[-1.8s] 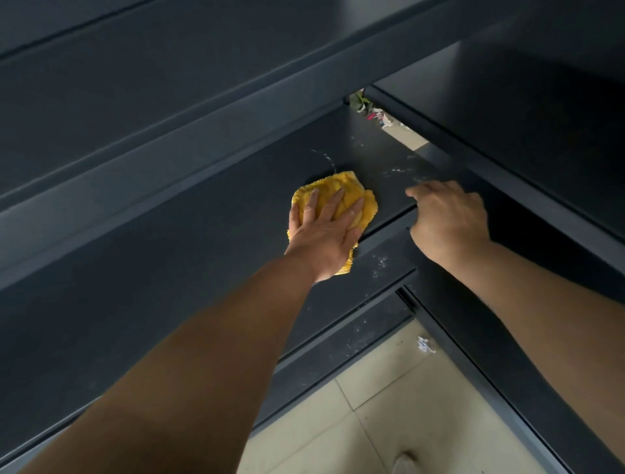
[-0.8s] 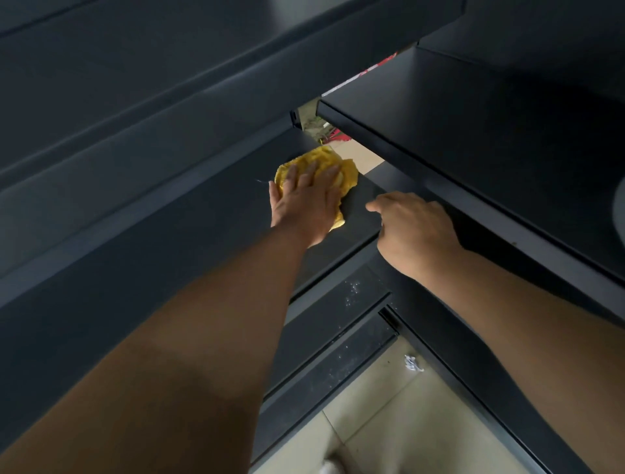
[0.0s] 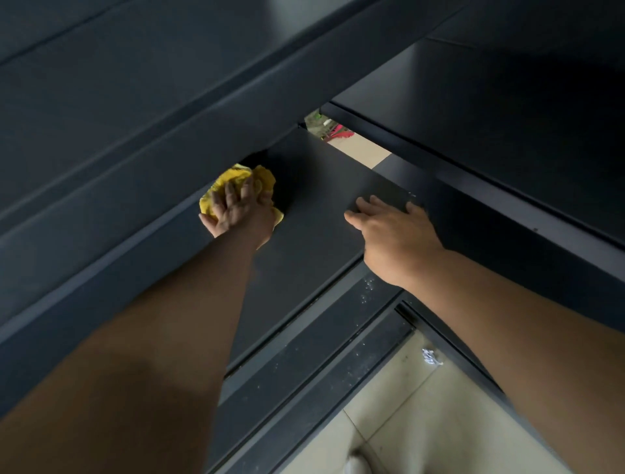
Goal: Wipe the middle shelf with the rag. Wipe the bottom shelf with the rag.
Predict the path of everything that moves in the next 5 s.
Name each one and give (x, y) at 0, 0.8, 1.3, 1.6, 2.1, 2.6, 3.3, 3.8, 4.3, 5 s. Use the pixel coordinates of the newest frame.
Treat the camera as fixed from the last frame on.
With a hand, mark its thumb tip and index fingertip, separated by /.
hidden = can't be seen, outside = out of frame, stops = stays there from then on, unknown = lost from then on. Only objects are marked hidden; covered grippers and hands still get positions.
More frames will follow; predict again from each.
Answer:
yellow rag: (241, 193) (391, 196) (326, 195) (310, 159) (239, 206) (117, 322) (144, 451) outside (291, 343) (300, 304)
left hand: (265, 193)/(248, 176) (420, 209)/(421, 180) (342, 199)/(339, 176) (325, 164)/(321, 144) (237, 206)/(221, 188) (142, 317)/(120, 299) outside/(159, 436) outside/(253, 437) (292, 345)/(294, 324) (315, 306)/(307, 286)
right hand: (371, 235)/(345, 202) (481, 243)/(451, 220) (412, 227)/(385, 208) (371, 218)/(344, 198) (310, 242)/(288, 228) (263, 332)/(235, 314) (238, 452)/(216, 424) (342, 428)/(325, 410) (334, 337)/(327, 328) (358, 310)/(350, 308)

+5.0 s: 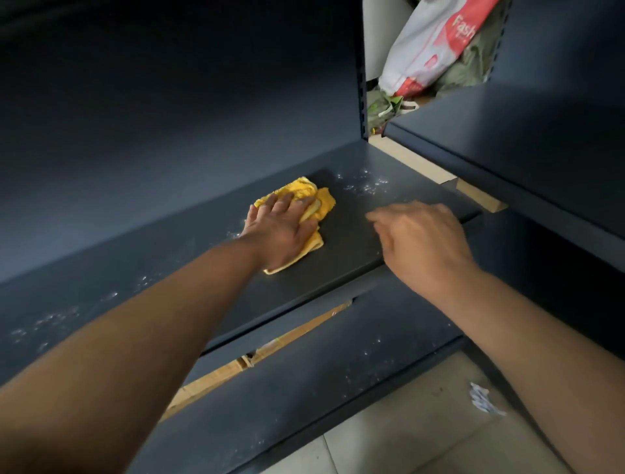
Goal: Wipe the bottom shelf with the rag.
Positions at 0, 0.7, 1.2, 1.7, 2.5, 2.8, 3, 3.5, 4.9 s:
yellow rag: (293, 215) (347, 172) (410, 212) (375, 205) (294, 175) (270, 206) (286, 217) (321, 216) (366, 181)
left hand: (314, 218)/(311, 194) (373, 167)/(361, 153) (420, 223)/(436, 209) (384, 213)/(399, 197) (320, 181)/(308, 158) (286, 209)/(272, 187) (294, 217)/(294, 199) (255, 178)/(265, 152) (391, 193)/(389, 171)
right hand: (386, 225)/(372, 226) (447, 206)/(419, 203) (478, 205)/(455, 211) (461, 212)/(434, 209) (426, 213)/(403, 204) (409, 221)/(396, 217) (398, 222)/(384, 216) (423, 222)/(401, 214) (434, 217)/(418, 212)

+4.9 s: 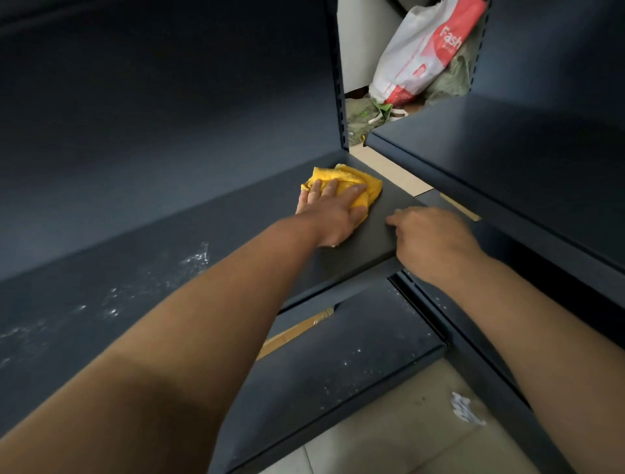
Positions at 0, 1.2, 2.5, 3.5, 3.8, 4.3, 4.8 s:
yellow rag: (342, 193) (90, 271) (43, 338) outside (24, 368) outside outside
left hand: (364, 205)/(363, 183) (112, 276)/(100, 258) (47, 362)/(50, 322) outside outside/(7, 328) outside outside
right hand: (404, 230)/(390, 224) (222, 272)/(225, 251) (85, 328)/(102, 292) (70, 346)/(87, 318) (77, 352)/(90, 323) (52, 355)/(70, 336) outside

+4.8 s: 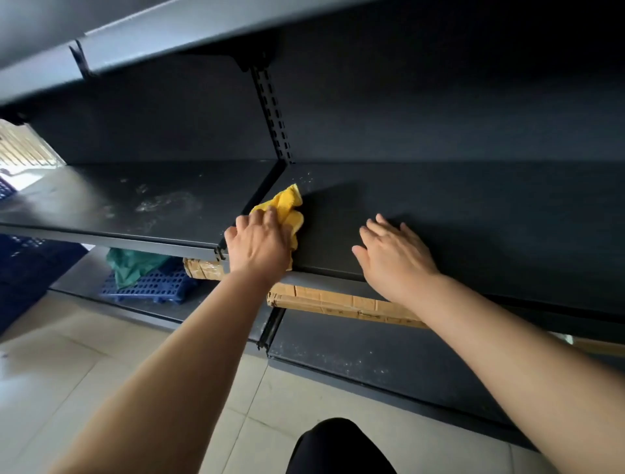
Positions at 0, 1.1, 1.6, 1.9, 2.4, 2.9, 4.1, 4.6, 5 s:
yellow rag: (275, 220) (353, 171) (273, 200) (261, 210) (285, 180) (374, 164) (349, 226) (348, 219) (353, 138)
left hand: (287, 221)/(271, 204) (367, 182)/(366, 168) (288, 211)/(279, 198) (280, 222)/(268, 208) (302, 192)/(293, 174) (396, 173)/(390, 156) (359, 216)/(347, 215) (316, 168)/(311, 176) (340, 121)/(345, 125)
right hand: (355, 242)/(361, 222) (353, 230)/(348, 217) (356, 236)/(359, 232) (351, 237)/(354, 232) (373, 207)/(367, 202) (438, 196)/(421, 184) (385, 227)/(391, 212) (411, 194)/(401, 193) (443, 192)/(433, 197)

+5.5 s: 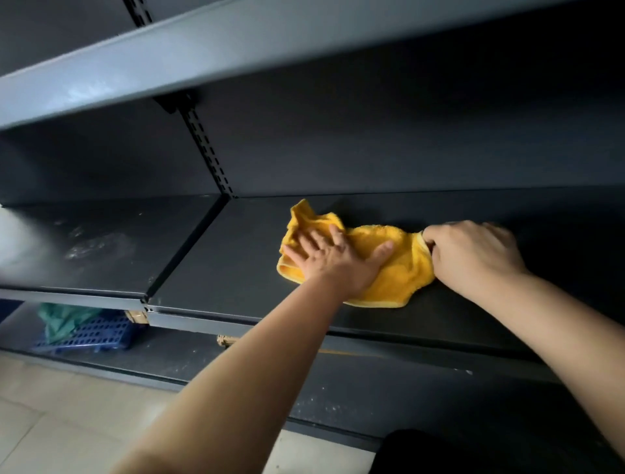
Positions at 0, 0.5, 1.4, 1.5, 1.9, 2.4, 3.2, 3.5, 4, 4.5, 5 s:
yellow rag: (353, 257) (319, 260) (277, 257) (251, 258) (174, 263) (207, 216) (154, 215) (116, 222) (139, 239) (111, 255) (57, 251)
left hand: (393, 242)/(332, 220) (343, 264)/(325, 227) (289, 253)/(278, 233) (260, 257)/(249, 240) (191, 259)/(176, 241) (217, 213)/(216, 199) (157, 208)/(155, 199) (121, 215)/(115, 206) (153, 238)/(156, 221) (119, 258)/(127, 234) (66, 249)/(63, 233)
right hand: (444, 240)/(429, 250) (388, 230)/(379, 238) (359, 252)/(349, 245) (356, 253)/(348, 251) (233, 266)/(225, 258) (213, 248)/(219, 236) (174, 252)/(177, 241) (168, 255)/(171, 248) (165, 246)/(168, 229) (133, 234)/(135, 220) (124, 254)/(129, 253)

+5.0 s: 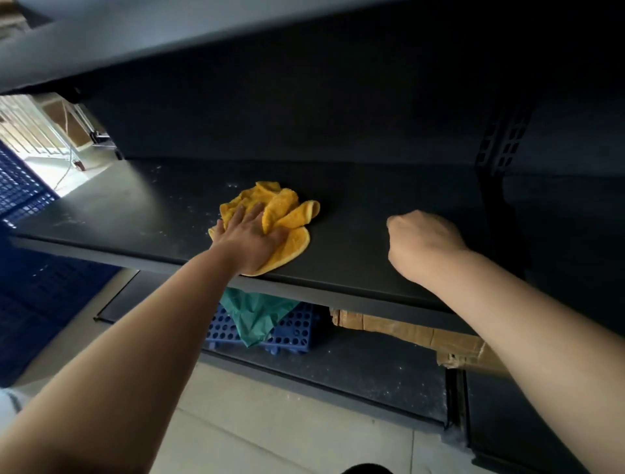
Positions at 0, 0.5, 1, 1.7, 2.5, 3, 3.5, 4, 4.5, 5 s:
yellow rag: (266, 226) (268, 221) (247, 220) (118, 213) (104, 206) (180, 218) (225, 207) (271, 189) (171, 211) (225, 211)
left hand: (286, 225)/(265, 201) (287, 220)/(271, 196) (266, 221)/(256, 193) (126, 212)/(127, 190) (113, 203)/(110, 186) (199, 216)/(210, 191) (163, 198)/(174, 181) (153, 195)/(163, 183) (143, 197)/(156, 186) (137, 202)/(154, 194)
right hand: (410, 243)/(400, 242) (328, 233)/(325, 232) (293, 216)/(292, 212) (143, 223)/(154, 218) (144, 219)/(155, 215) (170, 188)/(181, 177) (201, 215)/(214, 201) (252, 182)/(265, 175) (154, 211)/(155, 208) (214, 217)/(215, 207)

